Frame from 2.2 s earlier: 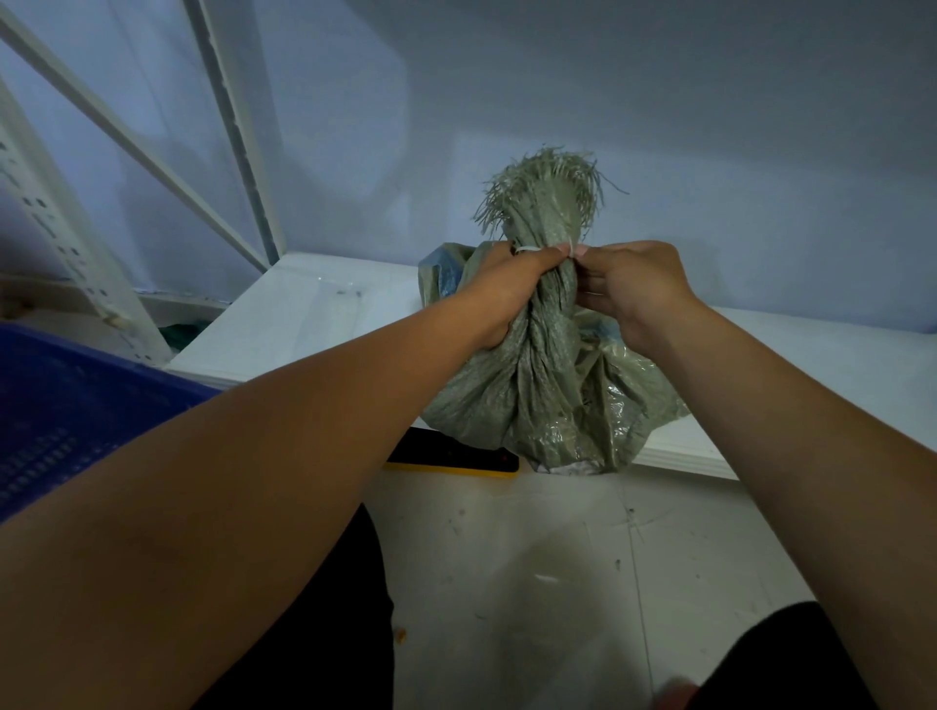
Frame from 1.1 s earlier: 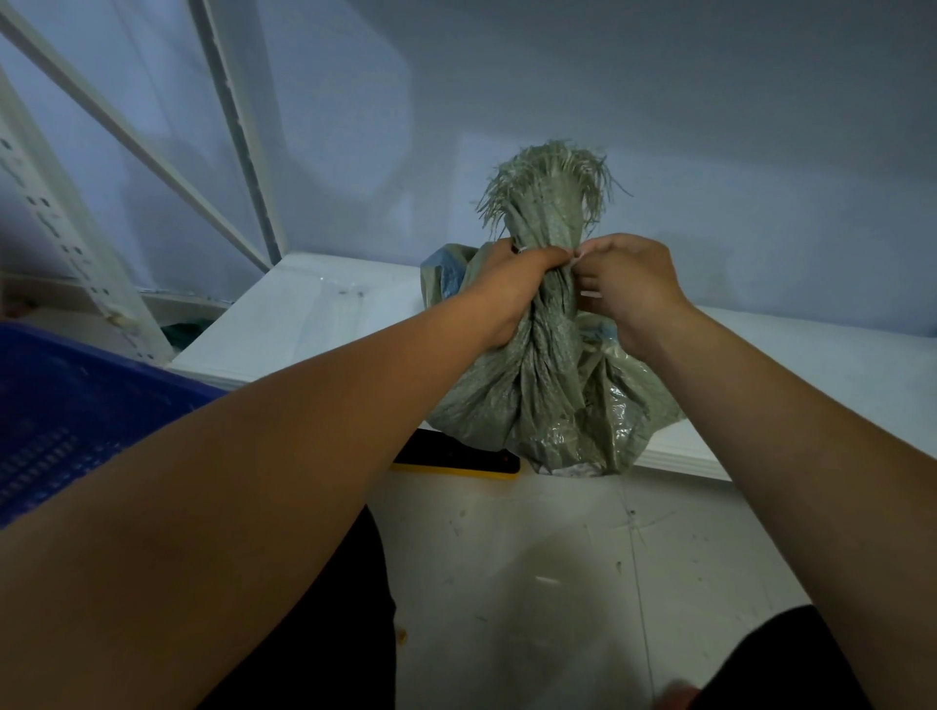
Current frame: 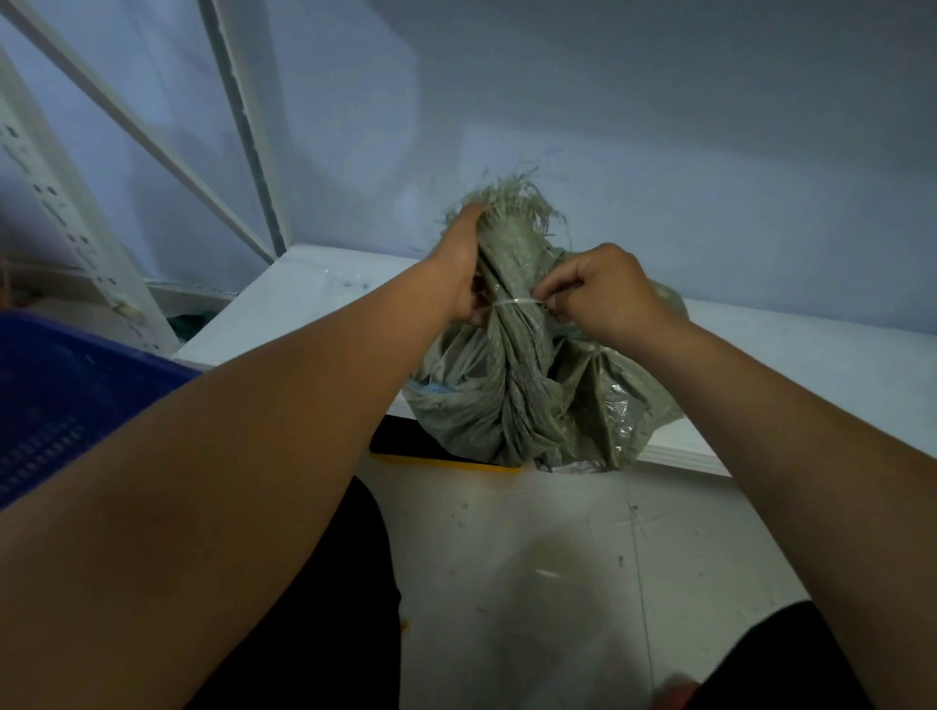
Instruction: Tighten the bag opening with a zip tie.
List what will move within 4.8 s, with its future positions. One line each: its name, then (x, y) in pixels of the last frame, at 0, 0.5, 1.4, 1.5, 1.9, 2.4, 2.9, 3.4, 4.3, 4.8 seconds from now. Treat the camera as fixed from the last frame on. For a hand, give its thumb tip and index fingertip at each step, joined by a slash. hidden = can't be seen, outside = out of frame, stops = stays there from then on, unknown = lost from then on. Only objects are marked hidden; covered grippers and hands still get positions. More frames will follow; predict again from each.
white zip tie: (518, 302) (514, 317) (513, 336) (514, 335) (523, 320) (565, 280) (551, 287) (540, 308) (538, 280) (523, 279)
left hand: (489, 205)/(520, 257) (413, 246)/(389, 250) (433, 255)/(448, 247) (428, 248)/(438, 254) (410, 215)/(407, 196) (555, 282)/(527, 312) (545, 292)/(536, 314) (539, 303)/(537, 318) (527, 274)/(521, 288) (511, 293)/(509, 311)
right hand: (555, 301)/(533, 294) (549, 316)/(529, 313) (548, 327)/(525, 329) (548, 327)/(524, 327) (561, 313)/(534, 314) (562, 297)/(551, 291) (555, 298)/(547, 288) (551, 316)/(545, 310) (552, 287)/(536, 300) (530, 277)/(537, 285)

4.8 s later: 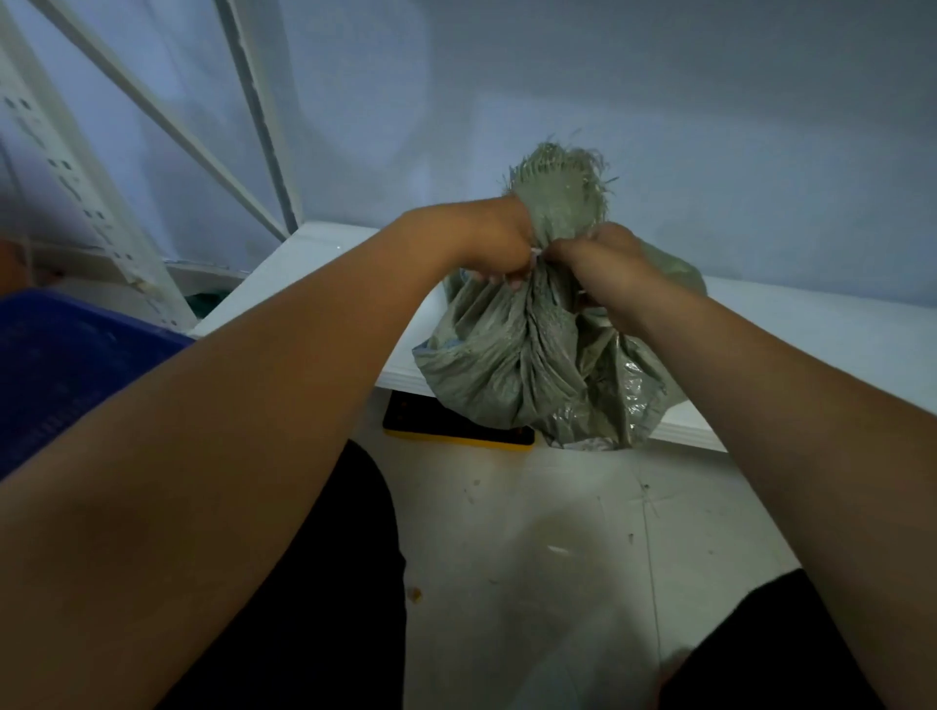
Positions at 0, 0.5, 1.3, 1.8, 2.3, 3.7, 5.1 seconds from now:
green woven sack: (550, 337) (558, 332) (554, 332) (562, 330) (563, 329) (568, 328) (558, 331)
white zip tie: (536, 252) (560, 251) (570, 244) (574, 258) (587, 247) (600, 239) (557, 240)
left hand: (524, 266)/(521, 285) (542, 257)/(535, 279) (558, 242)/(560, 273) (554, 270)/(558, 291) (591, 248)/(561, 262) (597, 242)/(564, 249) (541, 241)/(549, 262)
right hand: (543, 250)/(550, 258) (561, 250)/(583, 242) (560, 258)/(552, 264) (562, 228)/(555, 249) (572, 217)/(575, 224) (583, 208)/(586, 219) (561, 232)/(589, 249)

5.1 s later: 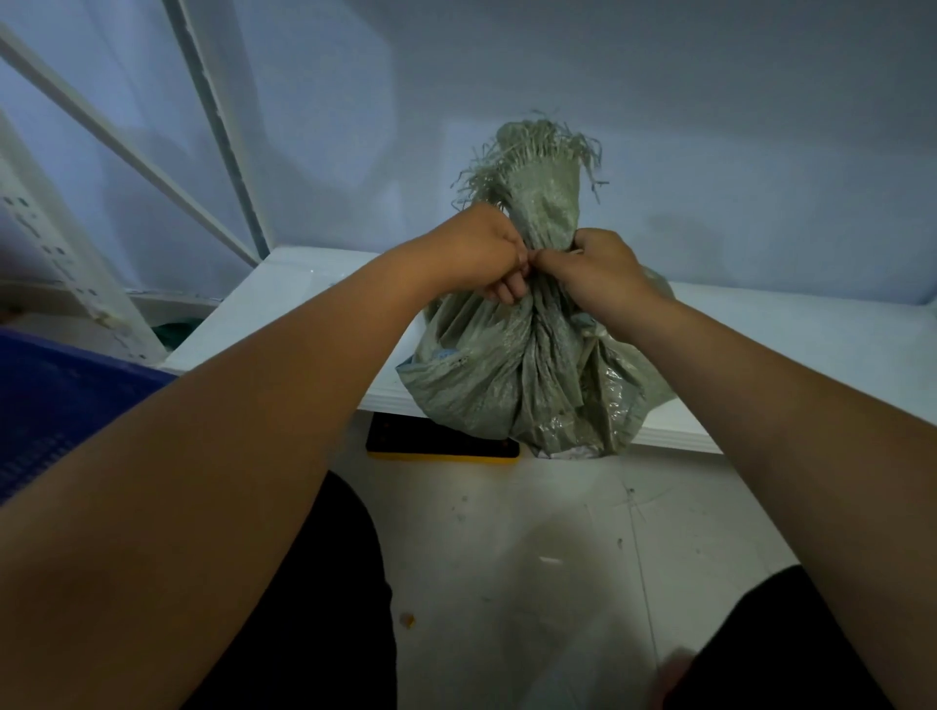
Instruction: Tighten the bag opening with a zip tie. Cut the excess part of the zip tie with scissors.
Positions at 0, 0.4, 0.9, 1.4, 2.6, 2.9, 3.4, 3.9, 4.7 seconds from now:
green woven sack: (536, 345) (536, 347) (537, 346) (538, 342) (542, 342) (539, 346) (549, 357) (546, 319) (550, 316)
white zip tie: (530, 258) (530, 262) (538, 260) (553, 253) (556, 241) (553, 242) (714, 372) stops
left hand: (515, 260)/(524, 280) (517, 270)/(525, 270) (528, 268)/(527, 279) (535, 261)/(538, 273) (568, 266)/(555, 196) (575, 301)/(531, 201) (574, 308)/(550, 271) (653, 331)/(620, 249) (678, 377)/(672, 302)
right hand: (533, 250)/(561, 265) (526, 261)/(544, 270) (535, 260)/(555, 259) (552, 255)/(564, 250) (556, 263)/(560, 249) (555, 266)/(553, 256) (588, 295)/(583, 310) (718, 378)/(718, 373) (741, 405)/(752, 411)

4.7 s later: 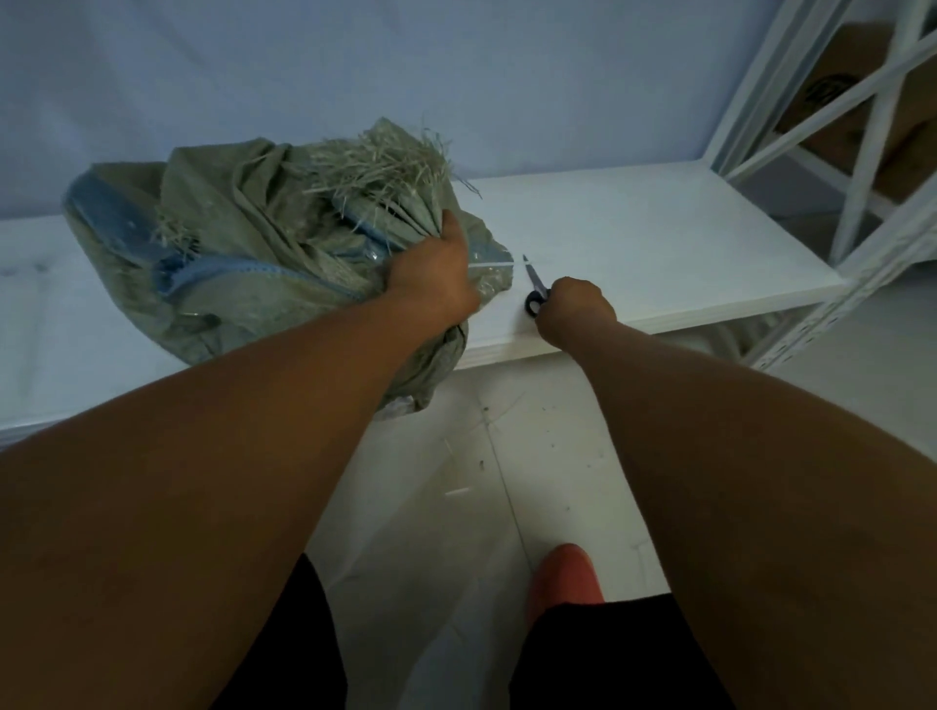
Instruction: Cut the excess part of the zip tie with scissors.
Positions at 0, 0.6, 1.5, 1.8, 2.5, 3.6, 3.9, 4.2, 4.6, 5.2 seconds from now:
green woven sack: (293, 249) (293, 253) (327, 249) (325, 251) (291, 247) (250, 241) (286, 296) (218, 294) (201, 296) (222, 293)
black-handled scissors: (537, 287) (528, 283) hidden hidden (513, 249) (406, 152) (290, 116) (171, 98) (122, 150) (171, 167)
left hand: (467, 288)/(439, 199) (473, 298)/(450, 207) (487, 308)/(463, 222) (482, 306)/(457, 221) (472, 280)/(438, 199) (378, 184)/(320, 129) (250, 145)/(183, 106) (124, 131)/(42, 82) (92, 156)/outside (172, 164)/(75, 57)

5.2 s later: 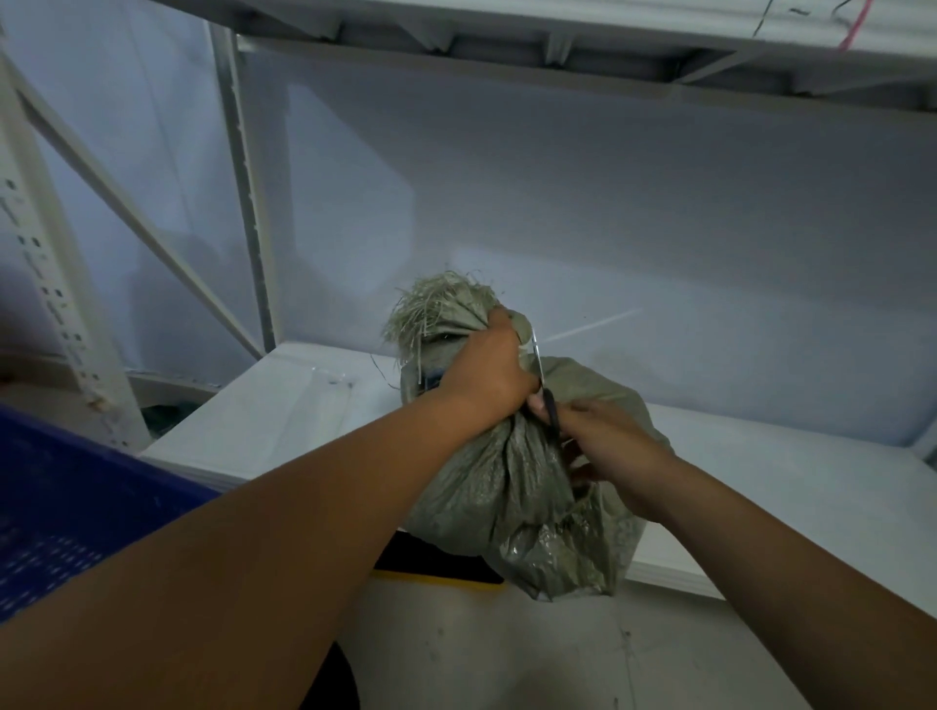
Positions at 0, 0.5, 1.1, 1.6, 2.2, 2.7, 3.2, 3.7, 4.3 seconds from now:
left hand: (530, 380)/(503, 318) (533, 365)/(492, 309) (536, 375)/(512, 310) (547, 387)/(520, 309) (534, 397)/(528, 363) (537, 398)/(522, 388) (536, 404)/(527, 392) (531, 414)/(522, 408) (533, 415)/(524, 405)
right hand: (526, 395)/(535, 428) (533, 407)/(561, 432) (533, 399)/(551, 420) (536, 397)/(546, 420) (538, 397)/(564, 431) (540, 408)/(576, 433) (533, 414)/(567, 426) stops

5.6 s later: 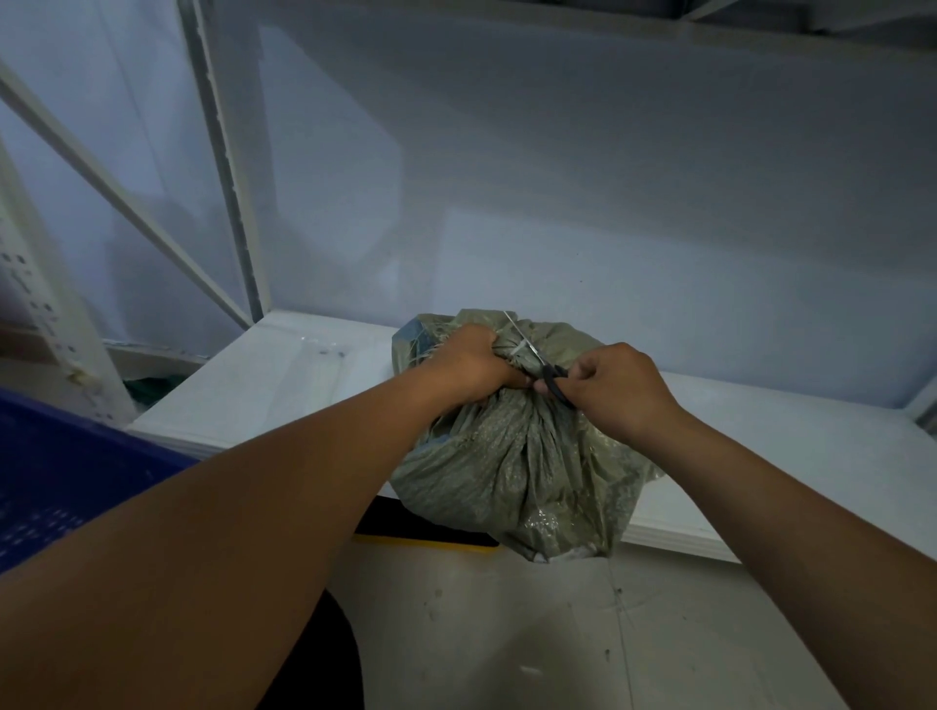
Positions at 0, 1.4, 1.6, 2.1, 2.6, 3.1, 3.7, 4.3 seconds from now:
green woven sack: (520, 436) (519, 438) (518, 438) (520, 436) (546, 442) (538, 404) (549, 413) (546, 411)
black-handled scissors: (543, 365) (556, 368) (556, 368) (556, 370) (612, 379) (674, 404) (761, 453) (750, 472)
left hand: (526, 382)/(518, 373) (561, 421)/(540, 358) (563, 421)/(539, 357) (587, 416)/(543, 346) (625, 425)/(581, 357) (704, 450)/(636, 368) (760, 478)/(703, 417) (750, 489)/(717, 431)
right hand: (533, 382)/(575, 399) (557, 400)/(583, 416) (558, 398)/(582, 416) (568, 398)/(585, 406) (627, 409)/(637, 419) (685, 434)/(705, 443) (763, 472)/(797, 481) (762, 489)/(780, 489)

